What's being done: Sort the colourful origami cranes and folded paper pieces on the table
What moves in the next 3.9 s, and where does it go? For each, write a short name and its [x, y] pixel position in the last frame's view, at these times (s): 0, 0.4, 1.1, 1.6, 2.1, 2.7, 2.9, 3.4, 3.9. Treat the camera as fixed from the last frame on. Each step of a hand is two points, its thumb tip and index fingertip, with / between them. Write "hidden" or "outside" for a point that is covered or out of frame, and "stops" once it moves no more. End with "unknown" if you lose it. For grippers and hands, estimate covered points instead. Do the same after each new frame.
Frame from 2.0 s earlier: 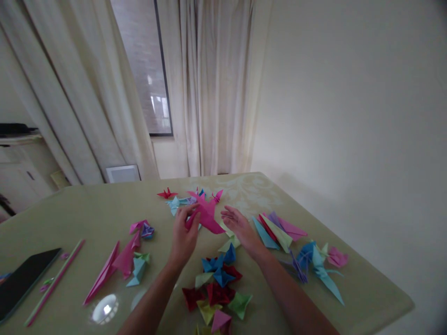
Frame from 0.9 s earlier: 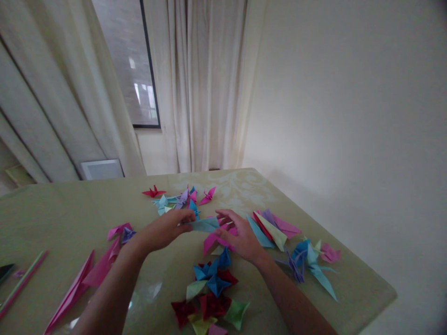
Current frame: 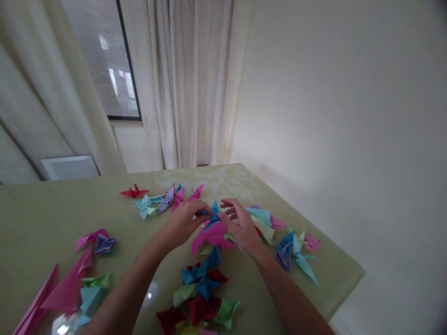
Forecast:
blue origami crane: [214, 215] [276, 217] [282, 237] stops
light blue origami crane: [145, 205] [145, 205] [176, 195] [197, 184] [195, 187] [217, 196] [279, 231] [263, 283] [263, 283]
light green paper boat: [152, 210] [156, 207] [163, 201] [172, 194] [179, 196] [91, 272] stops
lavender origami crane: [168, 198] [168, 198] [168, 198] [168, 198] [168, 198] [168, 198] [168, 198] [161, 206] [221, 235]
light pink origami crane: [311, 243] [311, 243] [311, 243] [311, 243] [311, 243] [311, 243] [311, 244] [312, 246] [291, 278]
left hand: [208, 214]/[211, 216] [171, 207]/[170, 192] [173, 199]/[178, 201] [182, 197]/[181, 191] [191, 199]/[191, 190] [168, 191]/[169, 189] [171, 213]/[173, 200] [163, 211]/[164, 211] [231, 246]/[231, 234]
right hand: [222, 210]/[223, 200] [281, 217]/[281, 216] [193, 200]/[195, 186] [209, 183]/[206, 183] [198, 191]/[197, 185] [246, 199]/[248, 188] [291, 223]/[291, 213] [301, 233]/[301, 220] [230, 235]/[230, 229]

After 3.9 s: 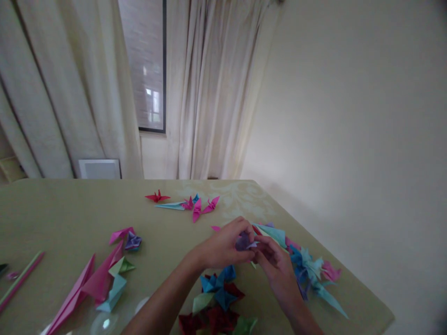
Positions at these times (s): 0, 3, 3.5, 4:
lavender origami crane: [246, 243] [291, 311] stops
left hand: [253, 257]/[252, 245] [197, 218]/[197, 220] [195, 215]/[195, 218] [199, 218]/[201, 211]

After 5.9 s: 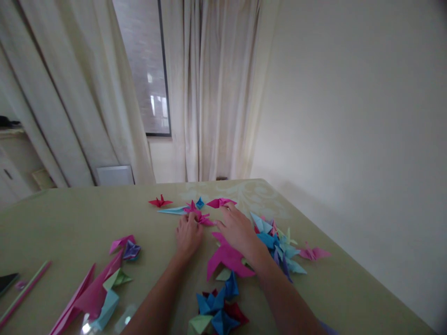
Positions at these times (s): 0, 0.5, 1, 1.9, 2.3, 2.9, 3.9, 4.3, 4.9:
light green paper boat: [117, 279] [117, 279] [117, 279] [117, 279] [117, 279] [117, 279] [117, 279] [117, 279] [139, 272]
pink origami crane: [221, 203] [221, 200] [219, 196] [240, 241] stops
pink origami crane: [203, 220] [204, 213] [226, 211] hidden hidden [268, 247] stops
small pink origami crane: [191, 209] [191, 209] [191, 209] [202, 206] [229, 201] [261, 227] stops
small blue paper boat: [200, 204] [200, 204] [200, 204] [200, 204] [200, 203] [200, 203] [186, 272] stops
light blue paper boat: [107, 310] [107, 310] [107, 310] [107, 310] [107, 310] [107, 310] [118, 291] [121, 285] [198, 228]
left hand: [197, 223]/[198, 219] [207, 216]/[206, 211] [216, 211]/[212, 201] [205, 212]/[204, 209] [227, 214]/[218, 193] [207, 215]/[207, 206] [144, 303]/[154, 286] [126, 287]/[129, 276] [199, 238]/[199, 228]
right hand: [217, 219]/[217, 209] [217, 216]/[217, 206] [225, 208]/[225, 209] [240, 212]/[243, 203] [228, 205]/[227, 202] [256, 200]/[264, 202] [196, 264]/[194, 240] [191, 271]/[190, 245] [195, 231]/[192, 222]

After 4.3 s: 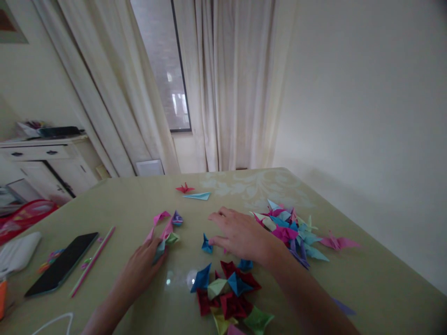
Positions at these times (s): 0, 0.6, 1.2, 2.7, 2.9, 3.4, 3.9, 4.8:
light green paper boat: [172, 238] [180, 239] [186, 239] [238, 249] stops
light blue paper boat: [160, 249] [215, 208] [235, 209] [217, 256] stops
wide pink paper plane: [156, 238] [156, 238] [156, 238] [162, 240] [172, 208] [214, 198] [291, 167] [268, 194]
left hand: [163, 250]/[165, 244] [216, 216]/[216, 208] [181, 240]/[187, 231] [171, 225]/[172, 225] [176, 210]/[176, 213] [227, 214]/[226, 213] [172, 204]/[171, 201] [162, 226]/[168, 213]
right hand: [210, 242]/[208, 222] [212, 210]/[209, 202] [244, 205]/[240, 209] [217, 233]/[214, 227] [219, 208]/[218, 203] [214, 208]/[215, 206] [321, 173]/[308, 164] [269, 198]/[271, 196]

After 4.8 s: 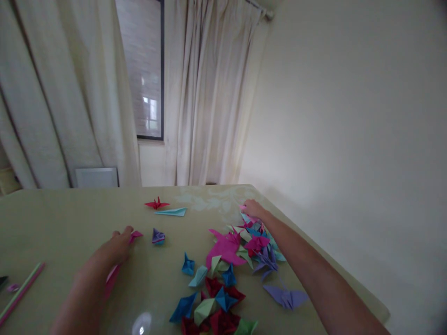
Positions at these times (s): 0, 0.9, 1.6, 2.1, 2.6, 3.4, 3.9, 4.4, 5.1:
light blue paper plane: [247, 219] [242, 211] [245, 217] [253, 219] [250, 242] [247, 212] [243, 208] [224, 214] [197, 223]
wide pink paper plane: [244, 207] [241, 196] [239, 202] [243, 201] [241, 225] [243, 190] [239, 190] [192, 213] [191, 217]
narrow pink paper plane: [112, 278] [112, 278] [112, 278] [112, 278] [112, 278] [112, 278] [112, 278] [107, 281] [116, 257]
sky blue paper plane: hidden hidden hidden hidden hidden [242, 217] [245, 211] [229, 216] [208, 224]
left hand: [122, 253]/[131, 235] [143, 228]/[138, 213] unknown
right hand: [242, 211]/[243, 209] [237, 207]/[234, 196] [235, 211]/[235, 209] [242, 211]/[244, 209] [243, 235]/[243, 229] [241, 198]/[244, 199] [240, 194]/[242, 195] [200, 213]/[199, 215] [201, 222]/[198, 220]

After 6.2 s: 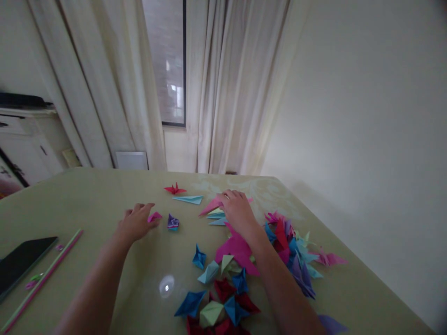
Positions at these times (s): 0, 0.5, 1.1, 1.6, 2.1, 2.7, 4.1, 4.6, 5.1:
pink paper boat: [154, 217] [171, 202] [193, 218] [197, 213] [198, 208] [213, 199] [211, 205] stops
purple and blue stacked paper boats: [172, 223] [172, 223] hidden hidden [173, 224] [193, 205] [200, 207] stops
left hand: [155, 219]/[153, 207] [173, 209]/[174, 209] [196, 214]/[197, 221] [198, 211]/[197, 218] [174, 215]/[172, 218] [193, 196]/[194, 198] [203, 201]/[203, 200] stops
right hand: [221, 204]/[217, 201] [209, 209]/[203, 197] [199, 219]/[191, 214] [197, 219]/[198, 219] [205, 214]/[202, 215] [216, 201]/[218, 204] [215, 209]/[215, 214] [215, 210]/[216, 214] [217, 209]/[218, 213]

